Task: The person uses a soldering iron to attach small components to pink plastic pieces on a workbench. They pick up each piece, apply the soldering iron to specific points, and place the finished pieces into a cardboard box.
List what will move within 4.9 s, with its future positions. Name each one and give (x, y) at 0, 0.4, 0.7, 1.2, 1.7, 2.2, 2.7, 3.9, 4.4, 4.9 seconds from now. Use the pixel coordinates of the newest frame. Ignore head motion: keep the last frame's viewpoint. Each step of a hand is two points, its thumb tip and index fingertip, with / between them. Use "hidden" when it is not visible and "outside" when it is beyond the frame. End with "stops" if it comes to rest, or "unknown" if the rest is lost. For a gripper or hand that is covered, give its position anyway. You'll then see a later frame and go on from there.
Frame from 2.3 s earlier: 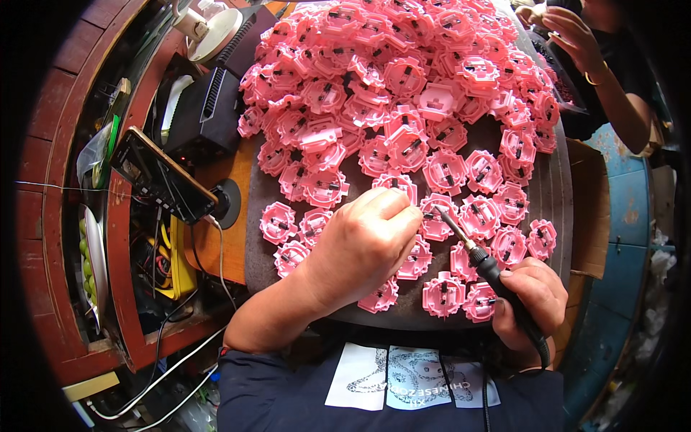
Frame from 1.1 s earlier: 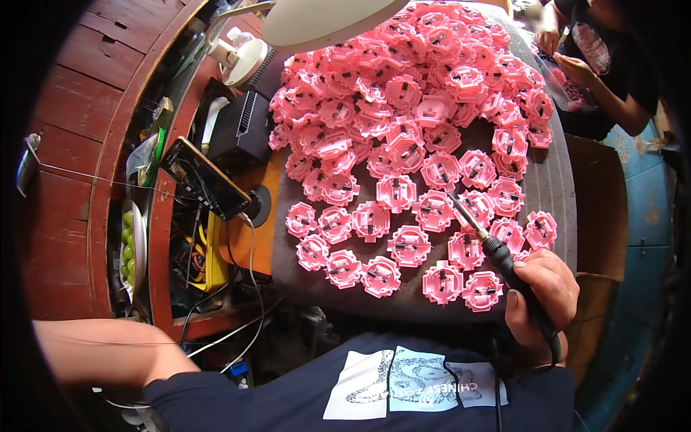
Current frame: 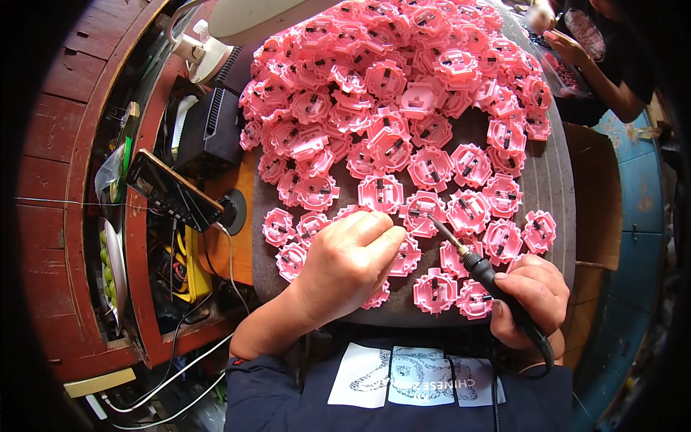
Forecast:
black soldering iron: (488, 276) (489, 277) (508, 271) (531, 271) (530, 273) (532, 272) (523, 264) (522, 263) (522, 273) (519, 273)
thin solder wire: (410, 229) (413, 224) (401, 224) (462, 229) (463, 222) (461, 217) (456, 207) (459, 203) (454, 222) (455, 218)
left hand: (396, 247)/(402, 233) (397, 244)/(403, 230) (389, 239)/(391, 231) (443, 248)/(455, 234) (441, 239)/(452, 228) (440, 239)/(451, 227) (436, 226)/(444, 213) (442, 222)/(449, 208) (435, 241)/(443, 230) (439, 238)/(445, 224)
right hand: (489, 298)/(497, 277) (488, 298)/(496, 278) (508, 299)/(522, 276) (532, 298)/(545, 275) (530, 296)/(543, 278) (530, 297)/(544, 277) (521, 286)/(535, 262) (520, 288)/(534, 263) (523, 299)/(536, 279) (520, 301)/(533, 279)

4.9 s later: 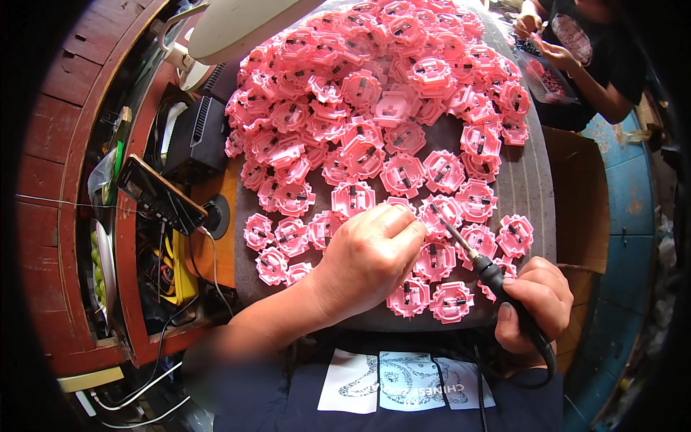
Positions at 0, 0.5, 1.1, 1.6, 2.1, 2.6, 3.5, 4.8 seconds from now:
black soldering iron: (492, 278) (497, 277) (531, 271) (528, 271) (527, 273) (524, 269) (521, 269) (524, 258)
thin solder wire: (429, 224) (425, 219) (470, 201) (470, 211) (468, 209) (464, 206) (461, 205) (462, 195)
left hand: (412, 243)/(418, 230) (408, 239)/(413, 226) (444, 219)/(460, 206) (446, 232)/(460, 216) (445, 231)/(460, 214) (440, 223)/(452, 211) (436, 225)/(447, 214) (440, 215)/(448, 205)
right hand: (495, 305)/(507, 283) (498, 305)/(510, 282) (531, 296)/(544, 274) (527, 296)/(540, 274) (525, 295)/(538, 273) (522, 291)/(536, 271) (518, 291)/(532, 269) (519, 282)/(534, 257)

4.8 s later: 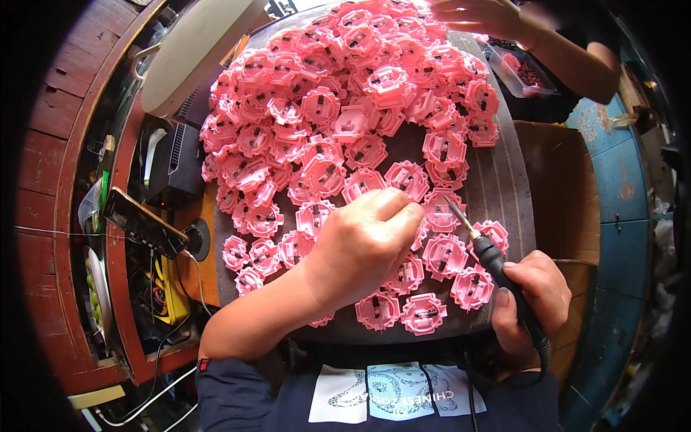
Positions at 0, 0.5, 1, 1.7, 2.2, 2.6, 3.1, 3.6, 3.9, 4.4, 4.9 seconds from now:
black soldering iron: (497, 267) (506, 251) (480, 240) (471, 240) (471, 234) (466, 232) (468, 232) (460, 240) stops
thin solder wire: (429, 205) (371, 163) (400, 192) (403, 192) (399, 184) (398, 184) (398, 183) (394, 192) (393, 190) (394, 187) (392, 184)
left hand: (407, 227)/(414, 217) (347, 175)/(355, 168) (379, 213)/(388, 201) (383, 210)/(391, 200) (378, 204)/(387, 191) (377, 203)/(385, 189) (377, 203)/(382, 192) (375, 212)/(379, 202) (374, 211)/(381, 200) (376, 206)/(380, 196) (373, 201)/(378, 193)
right hand: (494, 291)/(506, 265) (500, 289)/(516, 256) (479, 273)/(489, 240) (477, 272)/(482, 236) (474, 270)/(481, 233) (467, 265)/(473, 228) (468, 265)/(478, 228) (463, 272)/(469, 238) stops

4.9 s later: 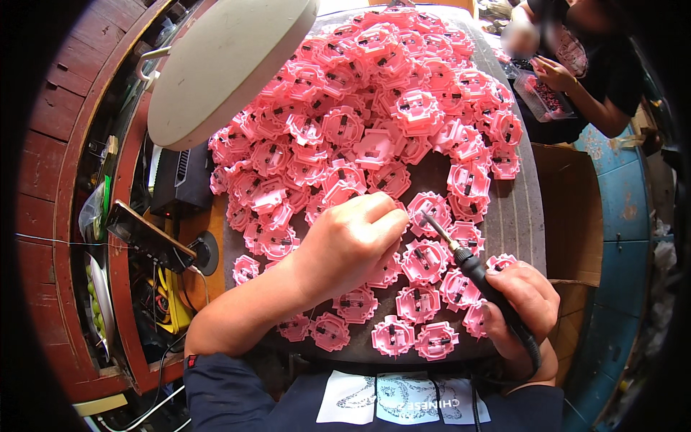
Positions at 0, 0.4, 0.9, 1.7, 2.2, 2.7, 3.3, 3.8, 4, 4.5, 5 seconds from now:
black soldering iron: (478, 274) (473, 285) (452, 287) (444, 289) (443, 289) (443, 279) (438, 277) (453, 272) (450, 271) (447, 274) (455, 273)
thin solder wire: (413, 214) (379, 228) (377, 233) (375, 232) (378, 231) (367, 220) (374, 220) (375, 211) (382, 215) (383, 215) (372, 215)
left hand: (393, 229)/(400, 222) (366, 241)/(370, 233) (357, 253)/(364, 243) (357, 253)/(362, 242) (359, 250)/(363, 240) (351, 239)/(354, 230) (357, 241)/(361, 232) (357, 233)/(360, 225) (365, 236)/(369, 228) (368, 234)/(371, 226) (352, 235)/(356, 228)
right hand: (480, 302)/(490, 275) (475, 318)/(485, 290) (457, 319)/(464, 290) (448, 315)/(452, 292) (449, 315)/(453, 292) (444, 312)/(453, 283) (440, 313)/(447, 281) (451, 307)/(462, 275) (452, 306)/(462, 276) (449, 310)/(459, 280) (457, 306)/(466, 279)

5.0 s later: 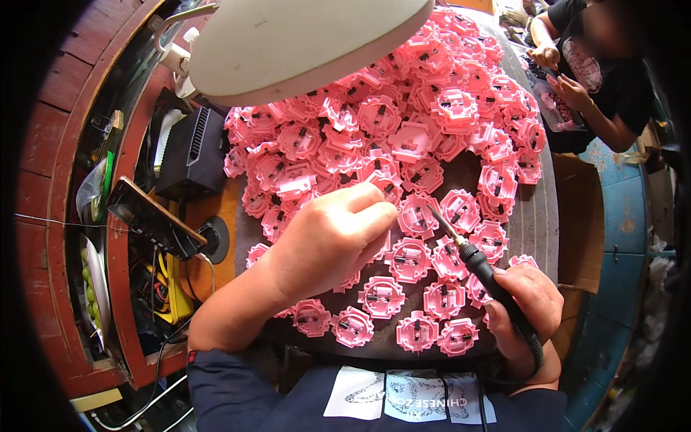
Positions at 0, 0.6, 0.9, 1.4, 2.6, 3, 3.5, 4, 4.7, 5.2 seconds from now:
black soldering iron: (484, 270) (553, 257) (552, 249) (543, 250) (541, 251) (542, 248) (536, 244) (537, 251) stops
thin solder wire: (404, 208) (398, 181) (508, 170) (490, 182) (492, 182) (483, 173) (483, 175) (482, 185) stops
left hand: (381, 228)/(388, 221) (384, 198)/(378, 196) (474, 179)/(485, 175) (471, 198)/(480, 188) (472, 195)/(480, 187) (462, 189)/(471, 182) (463, 190)/(471, 181) (461, 199)/(469, 192) stops
right hand: (483, 302)/(496, 275) (546, 288)/(562, 264) (551, 272)/(564, 251) (538, 274)/(554, 252) (538, 274)/(552, 253) (536, 272)/(553, 248) (532, 269)/(547, 245) (533, 277)/(549, 253) stops

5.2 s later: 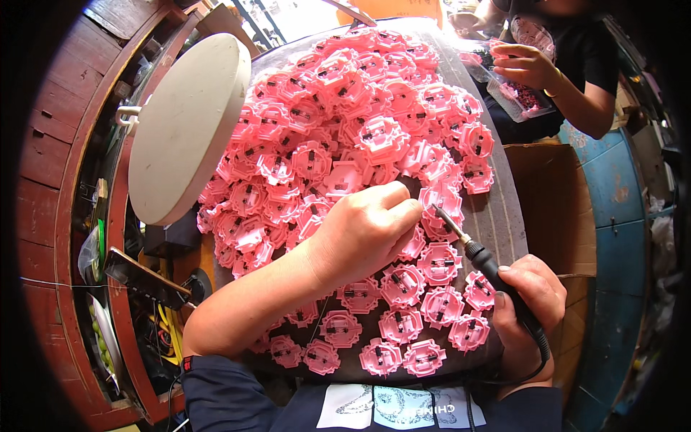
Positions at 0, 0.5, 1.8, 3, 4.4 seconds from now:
black soldering iron: (490, 267) (490, 269) (475, 336) (506, 323) (513, 351)
thin solder wire: (426, 205) (391, 223) (293, 358) (477, 331) hidden
left hand: (410, 223)/(413, 215) (374, 237)/(377, 232) (292, 364)/(284, 362) (459, 342)/(472, 334) (465, 335)/(460, 337)
right hand: (493, 295)/(503, 270) (495, 293)/(504, 270) (484, 385)/(503, 344) (474, 338)/(488, 344) (483, 375)/(499, 367)

